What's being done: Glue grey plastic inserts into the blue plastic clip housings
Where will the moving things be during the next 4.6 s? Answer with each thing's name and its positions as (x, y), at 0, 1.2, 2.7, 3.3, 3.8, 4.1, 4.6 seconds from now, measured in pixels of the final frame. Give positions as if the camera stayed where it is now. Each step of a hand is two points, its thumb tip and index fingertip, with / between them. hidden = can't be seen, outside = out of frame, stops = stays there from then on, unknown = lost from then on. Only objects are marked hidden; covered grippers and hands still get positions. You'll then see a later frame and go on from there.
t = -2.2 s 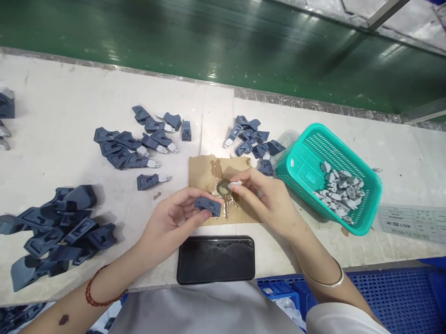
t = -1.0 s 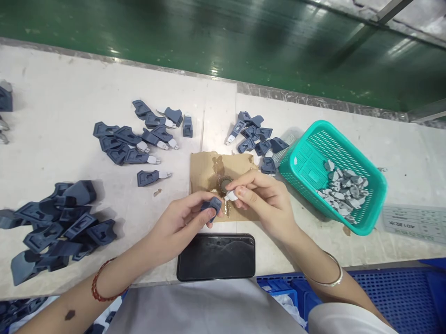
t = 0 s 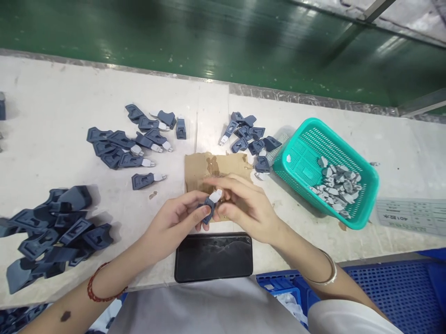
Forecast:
blue plastic clip housing: (208, 210) (212, 219) hidden hidden hidden hidden hidden
blue plastic clip housing: hidden hidden (149, 186) (197, 194) (202, 195) stops
grey plastic insert: hidden hidden (325, 162) (329, 152) (233, 182) (222, 186) (229, 184)
left hand: (214, 206)/(220, 206) (222, 212)/(227, 222) (160, 188)/(154, 174) (200, 184)/(208, 183) (209, 197)/(216, 195) (206, 197)/(215, 195) (206, 197)/(214, 191)
right hand: (213, 211)/(204, 190) (212, 219)/(205, 202) (326, 168)/(324, 161) (332, 149)/(324, 150) (234, 177)/(240, 185) (223, 184)/(229, 194) (228, 179)/(235, 190)

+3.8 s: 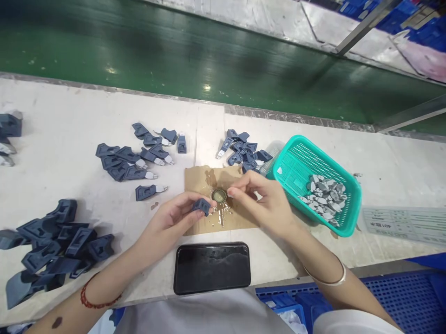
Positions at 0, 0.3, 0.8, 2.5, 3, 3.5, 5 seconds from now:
grey plastic insert: (229, 193) (219, 197) (226, 195) (234, 196) (235, 196) (235, 201) (218, 207)
blue plastic clip housing: hidden hidden hidden hidden (171, 219) (202, 202) (206, 210)
right hand: (230, 189)/(236, 196) (220, 195)/(226, 204) (224, 190)/(231, 200) (233, 186)/(245, 196) (235, 184)/(246, 196) (237, 193)/(243, 202) (217, 205)/(224, 215)

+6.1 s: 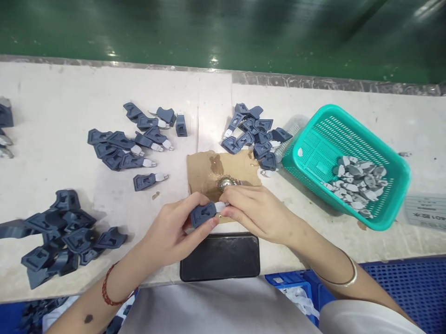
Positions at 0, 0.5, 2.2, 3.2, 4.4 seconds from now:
grey plastic insert: (220, 207) (216, 211) (170, 163) stops
blue plastic clip housing: (203, 214) (201, 216) (154, 167) stops
blue plastic clip housing: hidden hidden (118, 191) (199, 192) (205, 204)
grey plastic insert: hidden hidden (286, 170) (230, 189) (220, 197)
left hand: (213, 217)/(207, 217) (209, 216)/(205, 226) (140, 201)/(136, 184) (207, 197)/(209, 189) (214, 206)/(215, 200)
right hand: (219, 211)/(228, 216) (214, 212)/(225, 220) (283, 175)/(287, 164) (235, 192)/(227, 193) (220, 201)/(218, 200)

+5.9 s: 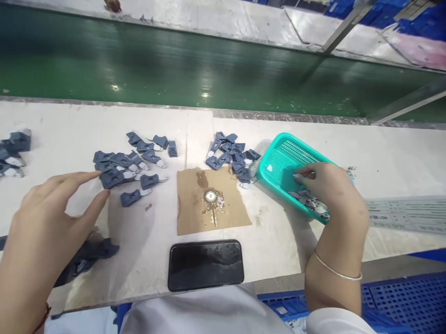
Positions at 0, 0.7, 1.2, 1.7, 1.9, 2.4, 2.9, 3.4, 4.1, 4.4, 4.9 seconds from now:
blue plastic clip housing: hidden (107, 253) (167, 222) (182, 223) (185, 220) (188, 220) (186, 197) (217, 178) stops
grey plastic insert: hidden (235, 186) (206, 198) (216, 194) (215, 196) (211, 200) (215, 204) (215, 208) (214, 200) (210, 204) (200, 209)
blue plastic clip housing: hidden hidden hidden hidden hidden hidden hidden hidden (92, 236) (164, 220) (187, 219)
left hand: (107, 192)/(103, 176) (106, 256)/(119, 244) (157, 213)/(176, 209) (185, 222)/(183, 215) (187, 221)/(186, 211) (194, 222)/(188, 209) (194, 198)/(194, 186) (176, 191)/(183, 175) (101, 245)/(111, 227) (167, 229)/(177, 215) (192, 223)/(199, 216)
right hand: (296, 179)/(296, 179) (234, 179)/(238, 187) (209, 197)/(216, 207) (213, 189)/(219, 199) (213, 187)/(218, 195) (212, 196)/(215, 199) (215, 196)/(218, 201) (214, 201)/(219, 207) (212, 192)/(216, 199) (212, 198)/(215, 203) (203, 203)/(205, 212)

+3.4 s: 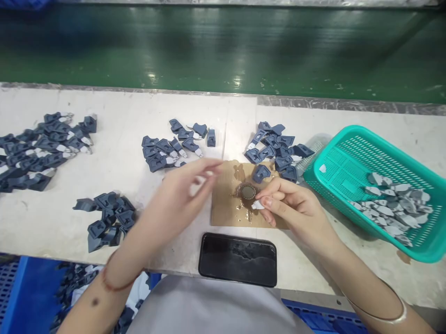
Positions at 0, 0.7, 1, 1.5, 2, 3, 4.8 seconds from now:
grey plastic insert: (257, 205) (256, 196) (252, 201) (240, 205) (236, 208) (169, 193) (184, 177)
blue plastic clip housing: hidden (142, 212) (204, 209) (224, 213) (224, 214) (158, 197) (171, 181)
left hand: (217, 181)/(224, 165) (147, 219)/(155, 205) (204, 217)/(214, 204) (228, 216)/(234, 209) (229, 216)/(234, 210) (176, 190)/(166, 198) (167, 208)/(156, 209)
right hand: (259, 197)/(261, 204) (257, 188)/(258, 195) (256, 194)/(258, 199) (244, 198)/(244, 206) (234, 205)/(240, 213) (271, 179)/(264, 174) (359, 178)/(359, 187)

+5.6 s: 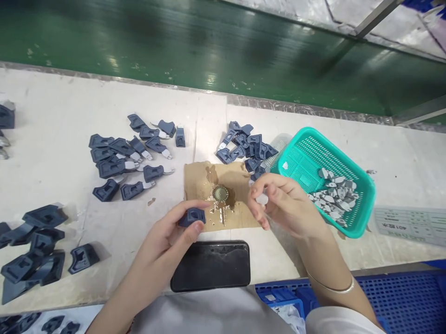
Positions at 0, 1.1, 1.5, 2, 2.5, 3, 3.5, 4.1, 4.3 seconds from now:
blue plastic clip housing: (192, 217) (194, 212) (189, 210) (200, 184) hidden hidden hidden hidden hidden
grey plastic insert: (262, 199) (230, 190) (227, 192) (227, 197) (228, 198) (224, 195) stops
blue plastic clip housing: (84, 258) (84, 258) (84, 258) (84, 258) (87, 255) (91, 252) (168, 223) (196, 215) (198, 211)
left hand: (197, 218)/(204, 209) (199, 216)/(197, 206) (195, 213)/(193, 202) (206, 185)/(203, 175) (143, 217)/(149, 199) (98, 259)/(97, 239) (174, 225)/(170, 213) (204, 219)/(206, 210) (206, 215)/(209, 207)
right hand: (265, 187)/(249, 198) (229, 193)/(224, 188) (228, 197)/(224, 194) (228, 200)/(223, 198) (231, 203)/(225, 200) (228, 201)/(223, 198) (229, 198)/(222, 196) (228, 200)/(221, 200) (228, 200)/(220, 199)

